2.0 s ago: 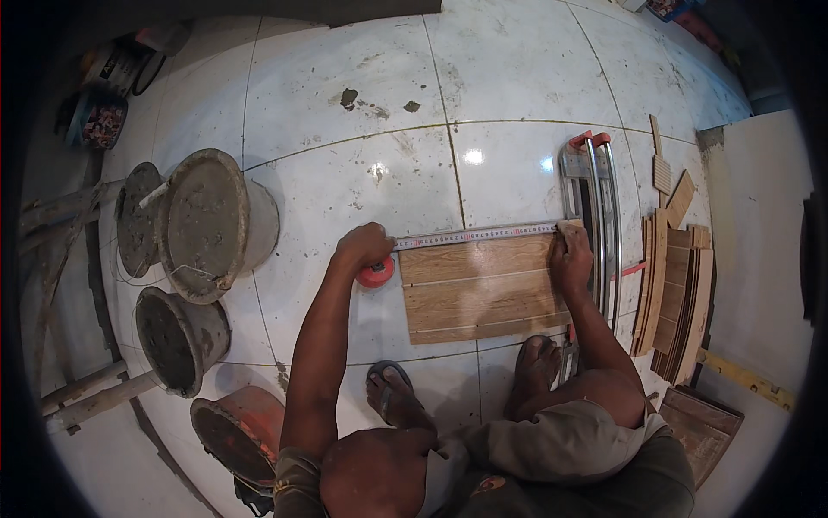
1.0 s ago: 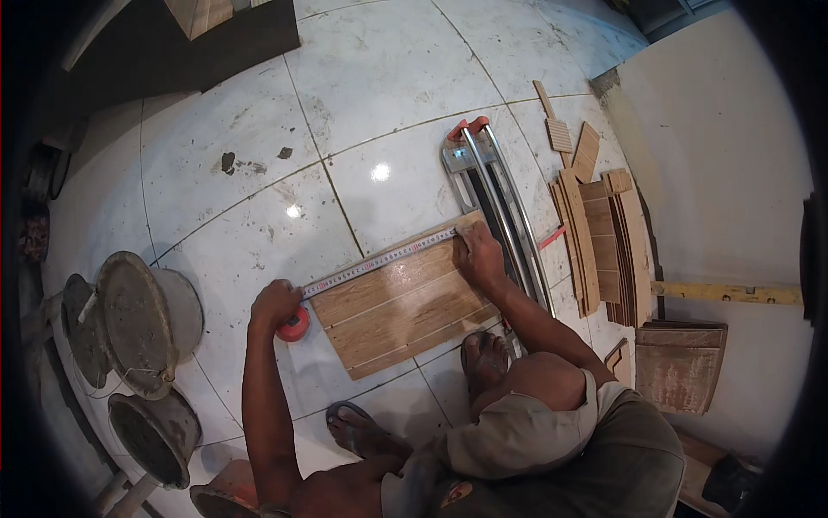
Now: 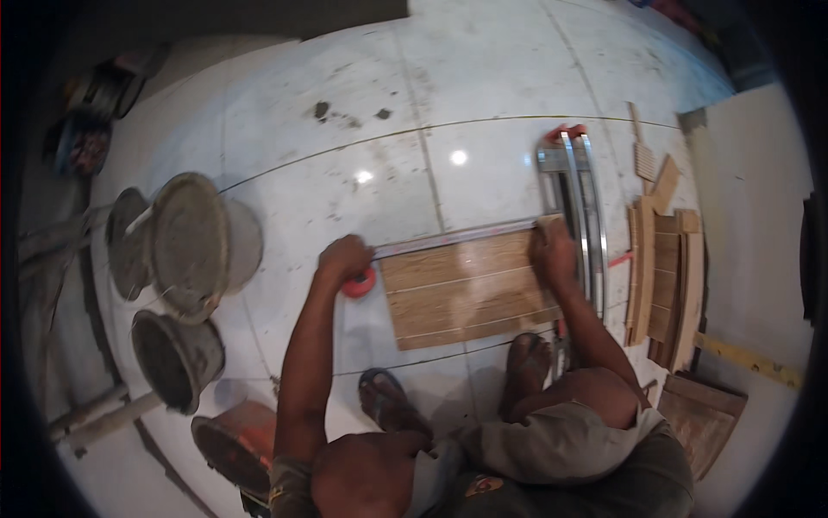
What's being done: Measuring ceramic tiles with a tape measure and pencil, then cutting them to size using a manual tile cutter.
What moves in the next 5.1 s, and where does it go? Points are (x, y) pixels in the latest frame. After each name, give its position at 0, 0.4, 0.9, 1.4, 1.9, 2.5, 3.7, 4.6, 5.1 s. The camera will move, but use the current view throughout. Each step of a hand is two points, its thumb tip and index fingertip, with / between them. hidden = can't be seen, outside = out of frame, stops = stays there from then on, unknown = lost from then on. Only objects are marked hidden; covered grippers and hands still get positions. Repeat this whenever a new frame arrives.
red tape measure: (358, 281) (359, 281) (356, 282) (381, 382) stops
left hand: (369, 252)/(356, 257) (373, 252)/(361, 257) (367, 246)/(356, 253) (387, 349)/(378, 349) stops
right hand: (538, 231)/(539, 227) (541, 231)/(541, 223) (535, 220)/(539, 218) (543, 331)/(544, 322) (551, 327)/(550, 319) (551, 327)/(552, 318) (551, 329)/(550, 320) stops

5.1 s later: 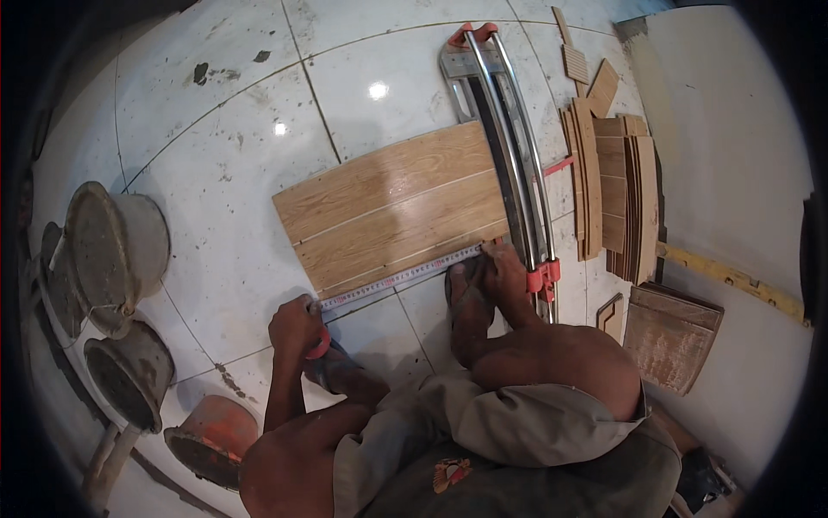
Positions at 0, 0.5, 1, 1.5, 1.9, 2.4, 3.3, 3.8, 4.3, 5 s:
red tape measure: (318, 343) (318, 343) (317, 342) (317, 342) (317, 342) (297, 339) (259, 300) stops
wide wood-look tile: (395, 212) (395, 212) (395, 212) (395, 212) (395, 212) (395, 212) (396, 201) (411, 148) (424, 146) (428, 144)
left hand: (318, 306)/(312, 310) (316, 305)/(310, 308) (317, 306)/(310, 312) (319, 305)/(315, 309) (319, 304)/(312, 311) (313, 313)/(288, 277) (294, 235)/(299, 241) (324, 169)/(323, 182) stops
right hand: (489, 256)/(486, 248) (489, 254)/(484, 247) (484, 256)/(482, 243) (491, 247)/(487, 240) (489, 247)/(485, 238) (406, 291)/(408, 280) (464, 237)/(443, 249) (504, 221)/(485, 223) (521, 182)/(521, 177) (523, 182)/(521, 175)

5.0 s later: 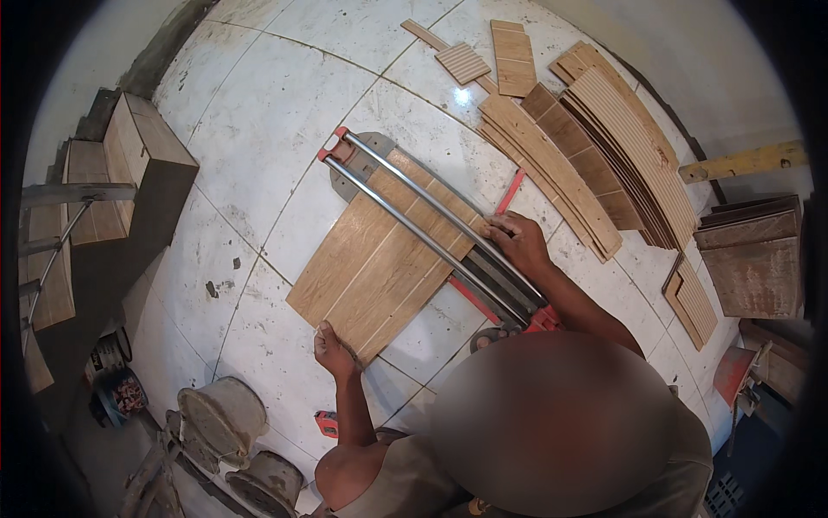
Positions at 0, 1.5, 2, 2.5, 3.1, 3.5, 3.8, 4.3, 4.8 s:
tile cutter sliding handle: (546, 321) (546, 321) (546, 321) (546, 321) (546, 321) (576, 350) (533, 313) (509, 289) (512, 286)
right hand: (489, 231)/(488, 221) (488, 235)/(486, 223) (488, 234)/(486, 222) (490, 233)/(487, 221) (589, 291)/(593, 283) (618, 367)/(606, 385) (575, 360)/(582, 344) (555, 333)/(556, 322) (557, 331)/(559, 319)

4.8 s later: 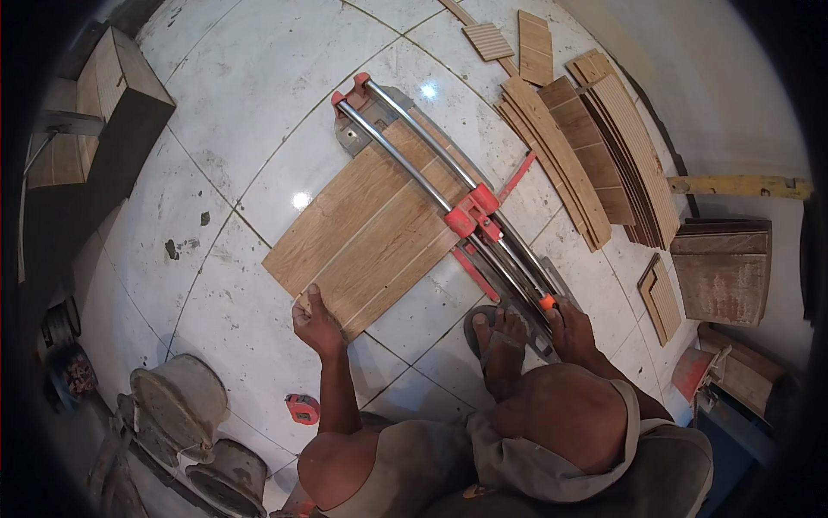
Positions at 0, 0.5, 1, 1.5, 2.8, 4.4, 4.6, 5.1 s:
wide wood-look tile: (371, 229) (372, 227) (369, 232) (366, 233) (351, 242) (226, 252) (226, 250) (226, 232)
narrow wood-look tile: (637, 149) (637, 149) (637, 149) (637, 149) (637, 149) (597, 148) (600, 155) (646, 76)
wood-look tile offcut: hidden hidden hidden hidden (441, 161) (562, 218) stops
tile cutter sliding handle: (515, 263) (496, 236) (413, 147) (420, 149) (542, 292) stops
left hand: (311, 287)/(312, 290) (312, 288)/(314, 292) (313, 286)/(316, 288) (309, 282)/(314, 287) (285, 300)/(297, 301) (248, 320)/(226, 313) (254, 328)/(227, 319) (247, 298)/(229, 288)
right hand: (551, 312)/(551, 301) (537, 287)/(539, 279) (455, 189)/(476, 197) (463, 212)/(469, 209) (452, 184)/(467, 163) (628, 165)/(632, 170) (636, 167)/(634, 173) (707, 103)/(707, 112)

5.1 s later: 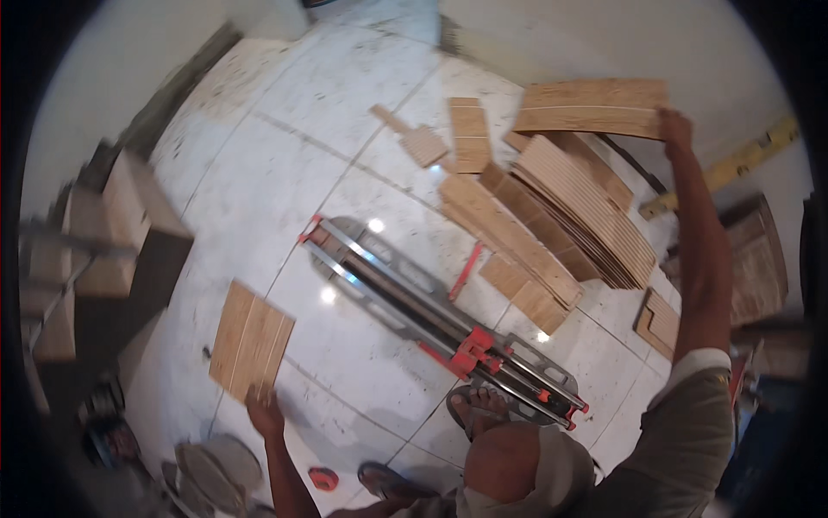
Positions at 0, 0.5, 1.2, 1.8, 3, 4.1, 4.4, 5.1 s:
red tape measure: (323, 478) (323, 478) (323, 478) (323, 478) (313, 473) (297, 462) stops
narrow wood-look tile: (593, 107) (389, 82) (340, 440) (347, 444) stops
left hand: (272, 391)/(258, 384) (275, 405)/(241, 376) (349, 462)/(357, 454) (364, 467)/(362, 464) (327, 474)/(278, 455) (297, 437)/(301, 451) stops

